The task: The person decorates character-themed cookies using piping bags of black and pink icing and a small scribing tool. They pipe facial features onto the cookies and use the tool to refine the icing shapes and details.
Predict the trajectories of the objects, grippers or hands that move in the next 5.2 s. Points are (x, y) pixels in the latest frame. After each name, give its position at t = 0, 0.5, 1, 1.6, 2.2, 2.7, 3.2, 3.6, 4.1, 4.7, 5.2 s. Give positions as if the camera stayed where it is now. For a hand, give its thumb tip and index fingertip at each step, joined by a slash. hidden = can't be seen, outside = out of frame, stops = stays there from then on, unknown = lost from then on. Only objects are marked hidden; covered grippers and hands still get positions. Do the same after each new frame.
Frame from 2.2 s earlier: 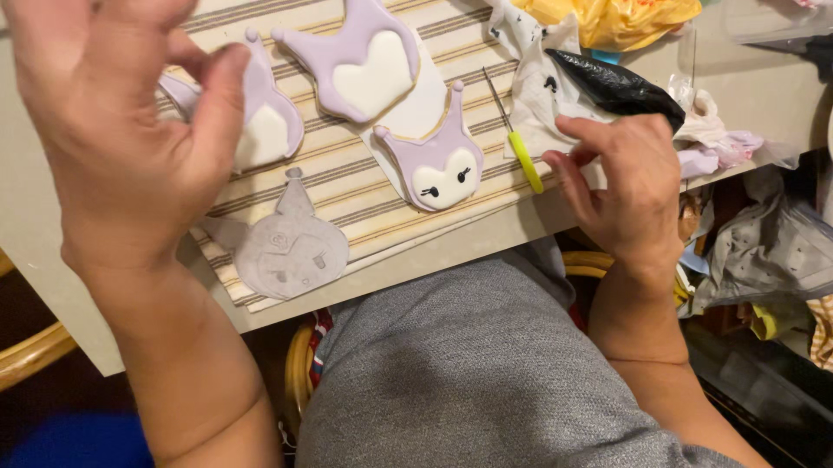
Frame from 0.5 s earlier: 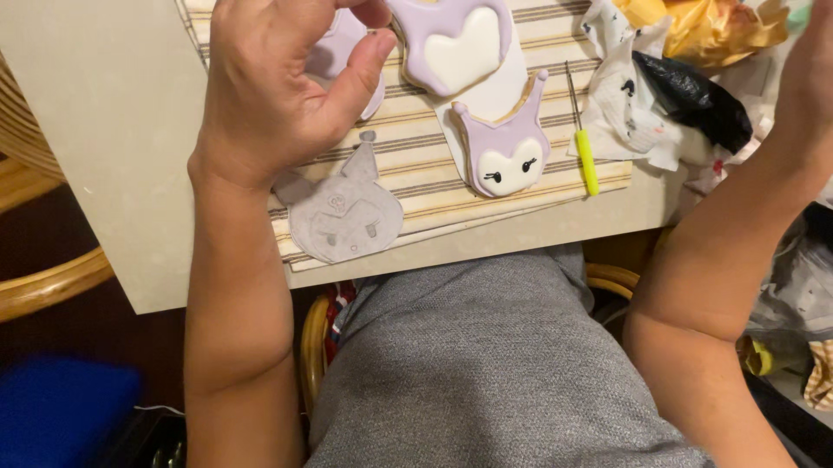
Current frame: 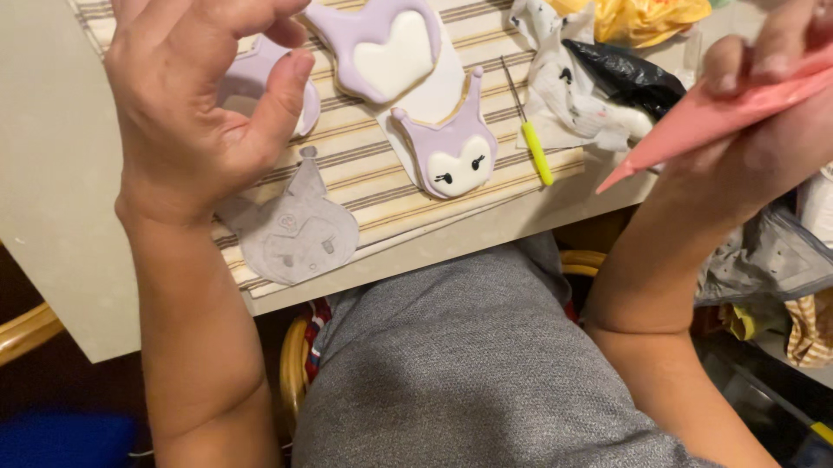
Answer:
pink icing piping bag: (716, 114) (668, 122) (669, 151) (679, 158) (629, 149) (609, 186) (606, 195) (601, 198) stops
left hand: (262, 80)/(266, 46) (341, 116)/(346, 84) (525, 207)/(515, 189) (421, 152)/(406, 129) (279, 59)/(220, 19) (300, 89)/(262, 33) (293, 98)/(283, 35) (298, 102)/(287, 39) (305, 101)/(295, 38) stops
right hand: outside/(775, 65) (826, 69)/(737, 88) (822, 138)/(733, 127) outside/(762, 107) (749, 83)/(703, 115) (764, 196)/(655, 174) (772, 239)/(630, 196) (756, 234)/(620, 201) (762, 235)/(616, 206) stops

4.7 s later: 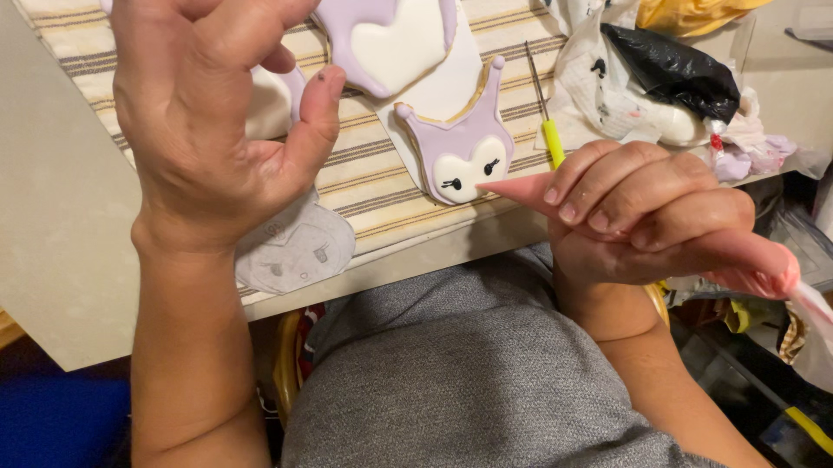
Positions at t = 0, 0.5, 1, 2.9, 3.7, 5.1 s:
yellow-handled scribing tool: (551, 131) (551, 131) (551, 131) (551, 131) (554, 188) (594, 172)
left hand: (295, 93)/(285, 23) (298, 92)/(287, 27) (300, 93)/(291, 28) (310, 91)/(304, 18) (431, 183)/(443, 104) (395, 130)/(380, 77)
right hand: (822, 283)/(652, 234) (819, 284)/(651, 235) (813, 289)/(649, 234) (701, 11)/(707, 11) (582, 175)/(609, 176) (565, 166)/(607, 164)

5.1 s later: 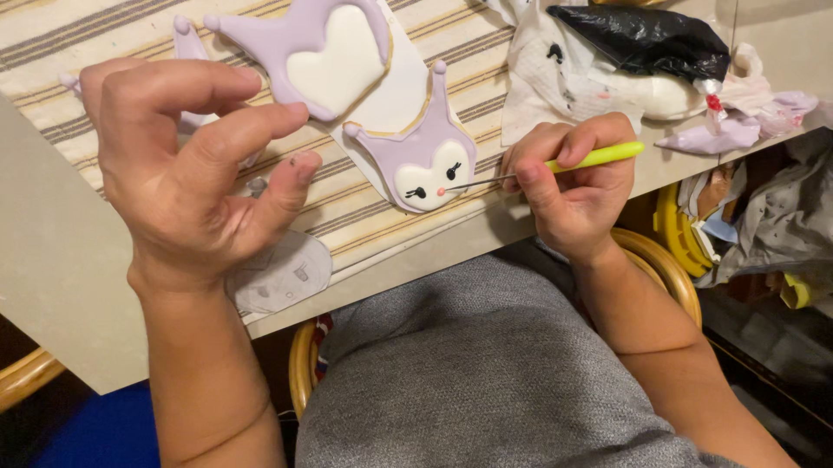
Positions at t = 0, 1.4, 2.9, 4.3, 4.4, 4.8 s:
yellow-handled scribing tool: (562, 165) (565, 169) (662, 182) (547, 142) (550, 143) (543, 166)
left hand: (317, 162)/(292, 114) (326, 169)/(301, 119) (298, 156)/(282, 131) (236, 135)/(258, 112) (241, 135)/(257, 110) (390, 132)/(398, 102)
right hand: (525, 164)/(572, 156) (529, 166)/(575, 154) (640, 155)/(653, 158) (604, 138)/(616, 146) (598, 136)/(610, 138) (755, 34)/(758, 16)

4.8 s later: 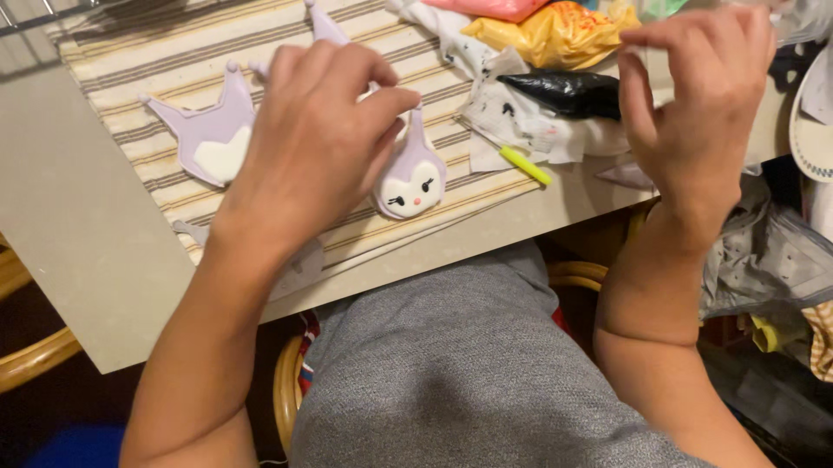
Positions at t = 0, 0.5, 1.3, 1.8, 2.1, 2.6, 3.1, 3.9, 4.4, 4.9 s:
black icing piping bag: (570, 94) (570, 94) (570, 94) (570, 94) (563, 86) (559, 97) (617, 90) (572, 127) (571, 140) (529, 150)
stained white paper towel: (505, 110) (505, 110) (505, 110) (505, 110) (503, 105) (505, 107) (502, 103) (490, 81) stops
left hand: (395, 122)/(403, 97) (438, 81)/(433, 80) (450, 62)/(454, 54) (442, 83)/(440, 79) (462, 89)/(452, 76) (478, 91)/(471, 69) (455, 64)/outside (555, 190)/(561, 49) (328, 143)/(306, 101) unknown
right hand: (650, 77)/(646, 63) (585, 120)/(594, 92) (627, 73)/(635, 47) (641, 80)/(651, 58) (584, 112)/(597, 65) (601, 120)/(594, 100) (653, 126)/(651, 105) (606, 147)/(574, 90) (655, 96)/(602, 114) (644, 109)/(571, 146)

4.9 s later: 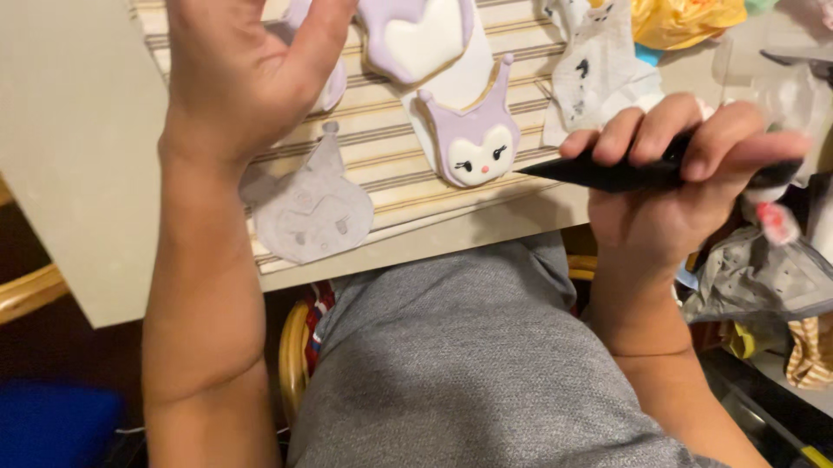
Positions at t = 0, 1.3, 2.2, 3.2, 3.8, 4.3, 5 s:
black icing piping bag: (651, 169) (583, 192) (581, 191) (586, 192) (590, 189) (663, 187) (719, 155)
right hand: (795, 150)/(684, 169) (739, 215)/(624, 215) (734, 220)/(620, 215) (741, 218)/(625, 214) (746, 216)/(630, 207) (821, 203)/(742, 204) (829, 121)/(786, 161)

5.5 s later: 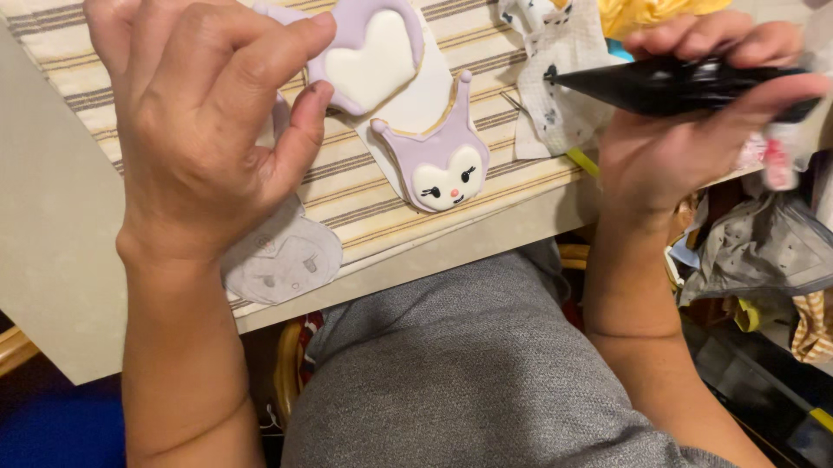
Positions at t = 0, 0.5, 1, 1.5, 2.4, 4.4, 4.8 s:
pink icing piping bag: hidden hidden hidden hidden hidden (660, 157) (624, 167)
black icing piping bag: (670, 86) (706, 106) (701, 84) (688, 89) (628, 85) stops
stained white paper towel: (562, 81) (562, 81) (562, 81) (570, 103) (565, 118) (567, 84) (567, 84)
left hand: (284, 110)/(300, 64) (286, 107)/(297, 64) (409, 75)/(428, 52) (548, 52)/(549, 43) (562, 46)/(567, 36) (327, 116)/(322, 84) (369, 131)/(383, 119)
right hand: (813, 30)/(745, 57) (747, 96)/(743, 92) (765, 94)/(759, 80) (727, 70)/(726, 60) (636, 122)/(663, 83) outside/(715, 124) (781, 144)/(686, 153)

